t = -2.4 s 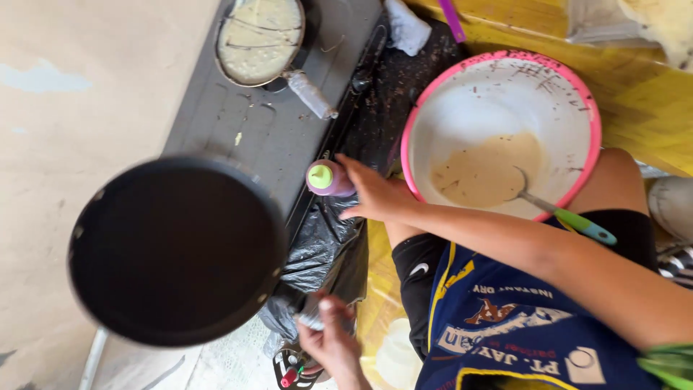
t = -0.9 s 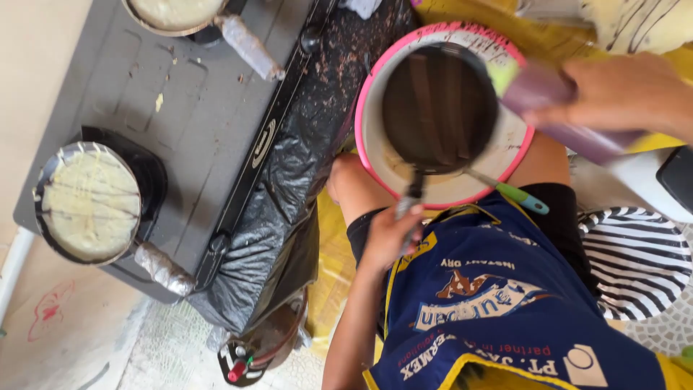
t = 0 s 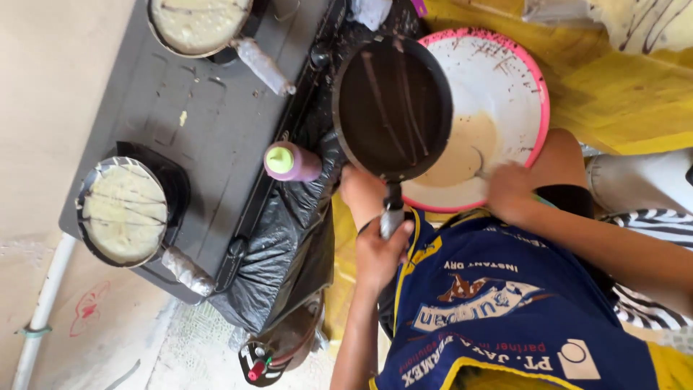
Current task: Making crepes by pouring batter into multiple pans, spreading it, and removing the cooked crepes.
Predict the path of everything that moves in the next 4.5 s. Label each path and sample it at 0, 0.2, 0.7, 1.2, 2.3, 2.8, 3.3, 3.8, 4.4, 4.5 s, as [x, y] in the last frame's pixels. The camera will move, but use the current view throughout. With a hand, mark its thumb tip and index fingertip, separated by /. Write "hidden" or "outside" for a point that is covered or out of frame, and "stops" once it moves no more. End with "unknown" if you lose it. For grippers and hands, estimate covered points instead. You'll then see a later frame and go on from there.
black crepe pan with wrapped handle: [392, 108] [415, 113] [422, 108] [424, 100] [483, 100] [493, 115] [447, 118] [475, 128] [482, 121] [487, 121]
metal ladle with green handle: [485, 177] [503, 174] [547, 146] [524, 121] [534, 102] [560, 91] [566, 93] [496, 174] stops
left hand: [408, 224]/[402, 235] [418, 204]/[407, 223] [397, 188]/[383, 198] [401, 171]/[405, 191] [439, 164]/[444, 187] [448, 205]/[444, 211] [421, 199]/[407, 207] [408, 215]/[391, 211] [410, 212]/[388, 205] [408, 213]/[390, 206]
right hand: [489, 188]/[493, 186] [526, 184]/[528, 180] [598, 162]/[609, 157] [580, 144]/[581, 115] [587, 134]/[601, 99] [601, 135]/[621, 105] [610, 137]/[624, 118] [510, 187]/[513, 190] [499, 189]/[505, 183] [501, 191]/[509, 181]

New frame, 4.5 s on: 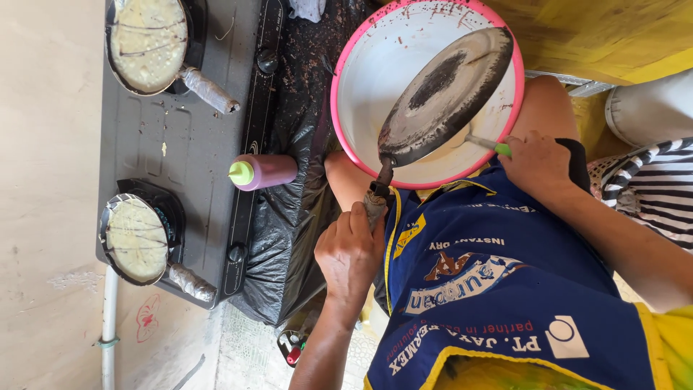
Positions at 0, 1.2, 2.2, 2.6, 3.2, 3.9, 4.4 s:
black crepe pan with wrapped handle: [446, 97] [411, 103] [124, 254] [141, 240] stops
black crepe pan with wrapped handle: [135, 238] [135, 238] [230, 98] outside [352, 13] [257, 53] [197, 222]
left hand: [380, 208]/[359, 205] [420, 177]/[414, 179] [186, 271]/[204, 257] [213, 300]/[243, 272] [324, 240]/[347, 236] [422, 164]/[383, 131] [302, 281]/[300, 278]
right hand: [503, 157]/[511, 143] [271, 259]/[274, 245] [355, 150]/[335, 162] [549, 83]/[518, 91] unknown

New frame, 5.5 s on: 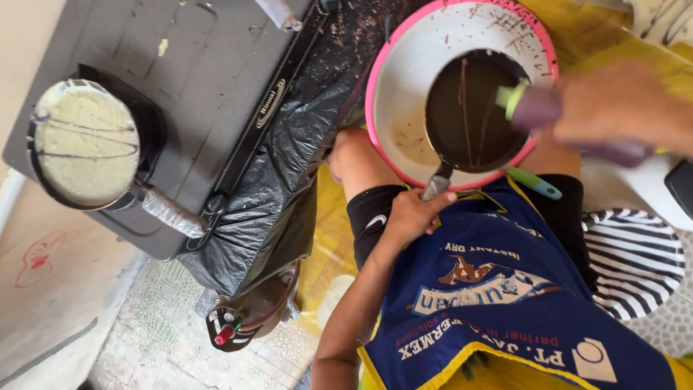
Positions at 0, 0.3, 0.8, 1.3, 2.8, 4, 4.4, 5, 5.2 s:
black crepe pan with wrapped handle: [479, 110] [456, 100] [137, 134] [304, 93] [615, 230] [623, 237] [613, 148] [376, 111] [382, 121]
purple squeeze bottle with green cap: [574, 122] [567, 134] [299, 86] hidden [289, 93] stops
metal ladle with green handle: [511, 172] [511, 172] [511, 172] [511, 172] [511, 172] [511, 172] [511, 172] [511, 172] [474, 178]
red silicone spatula: hidden hidden hidden hidden [605, 244] [601, 262] [620, 181] outside hidden
left hand: [453, 196]/[436, 212] [428, 194]/[416, 210] [291, 249]/[285, 246] [350, 240]/[346, 236] [555, 250]/[527, 248] [562, 258]/[526, 256] [498, 223]/[483, 226] [377, 215]/[372, 222] [377, 209]/[370, 226]
right hand: [563, 132]/[577, 103] [529, 141]/[568, 110] [303, 118]/[303, 61] outside [598, 268]/[594, 263] [587, 279]/[583, 279] [600, 217]/[613, 197] [458, 139]/[464, 141] [491, 187]/[489, 188]

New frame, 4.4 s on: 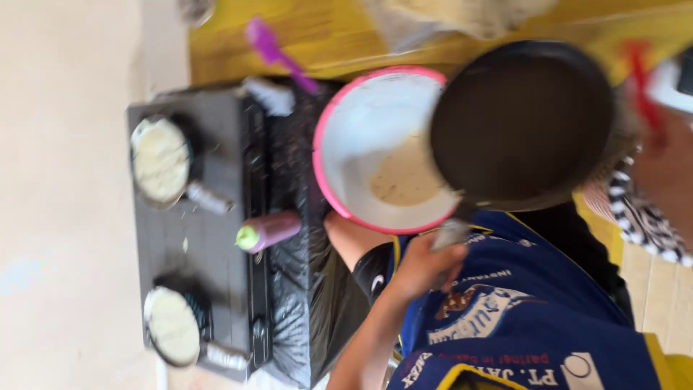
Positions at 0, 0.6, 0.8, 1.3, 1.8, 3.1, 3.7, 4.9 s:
black crepe pan with wrapped handle: [522, 126] [342, 199] [351, 202] [357, 172] [382, 160] [389, 130] [413, 141] [419, 129]
metal ladle with green handle: [479, 176] [479, 176] [475, 182] [475, 141] [444, 155] [415, 142] [444, 114] [447, 108]
red silicone spatula: [642, 87] [294, 55] stops
left hand: [463, 247]/[459, 253] [387, 278]/[391, 282] [387, 271]/[392, 286] [381, 241]/[379, 256] [383, 220]/[390, 235] [391, 194]/[407, 209] [414, 224]/[415, 235] [421, 224]/[426, 232]
right hand: [646, 137]/[643, 110] [437, 160]/[446, 156] [507, 174]/[507, 175] [528, 124]/[522, 115] [515, 136]/[499, 120] [498, 140]/[476, 118] [511, 118]/[506, 92] [522, 121]/[516, 94]

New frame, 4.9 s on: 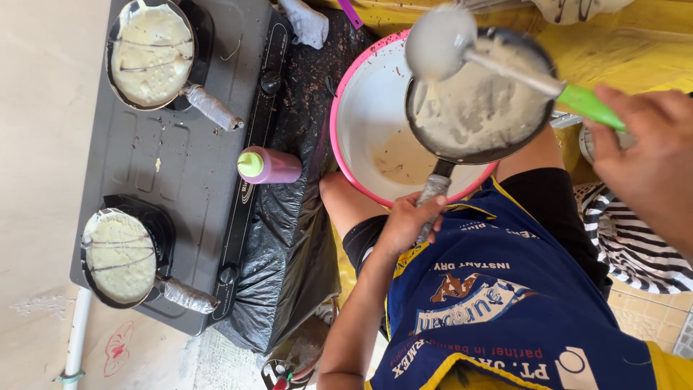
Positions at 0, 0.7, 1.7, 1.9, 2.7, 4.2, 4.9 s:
black crepe pan with wrapped handle: [119, 258] [119, 258] [119, 258] [119, 258] [119, 258] [36, 273] [336, 119]
black crepe pan with wrapped handle: [481, 95] [489, 103] [383, 161] [377, 158] [400, 125] [186, 173] [101, 288]
metal ladle with green handle: [531, 78] [535, 87] [484, 150] [477, 150] [491, 163] stops
left hand: [442, 199]/[440, 210] [439, 202]/[435, 212] [374, 215]/[368, 222] [380, 206]/[373, 210] [415, 205]/[412, 202] [289, 240]/[285, 229] [190, 296]/[197, 285]
right hand: [597, 120]/[608, 87] [590, 128]/[608, 97] [517, 156]/[519, 154] [503, 147]/[500, 142] [411, 271]/[403, 262] [130, 301]/[137, 308] [462, 179]/[422, 168]

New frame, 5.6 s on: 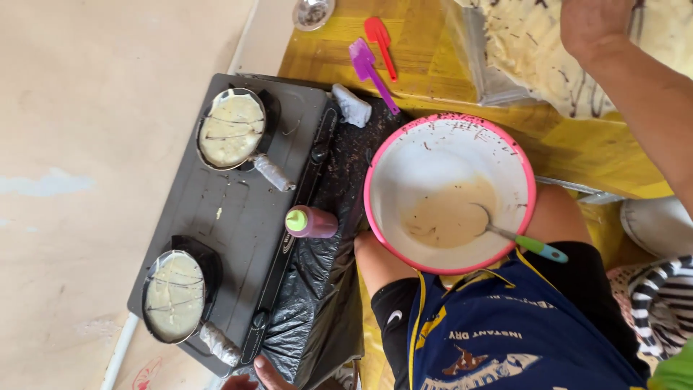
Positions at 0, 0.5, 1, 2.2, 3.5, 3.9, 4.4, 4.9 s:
black crepe pan with wrapped handle: hidden hidden [210, 322] [460, 214] [398, 199] [415, 199] [431, 196] [402, 188]
purple squeeze bottle with green cap: [312, 222] [312, 222] [312, 222] [553, 189] [307, 239] stops
metal ladle with green handle: [511, 236] [511, 236] [511, 236] [511, 236] [516, 231] [529, 208] [525, 207] [491, 169]
right hand: [566, 31]/[569, 14] [537, 47]/[536, 33] [344, 281]/[354, 285] [538, 206]/[558, 168] [545, 242]/[555, 246] [577, 210]/[578, 205] [590, 222]/[580, 198] [555, 193]/[543, 166]

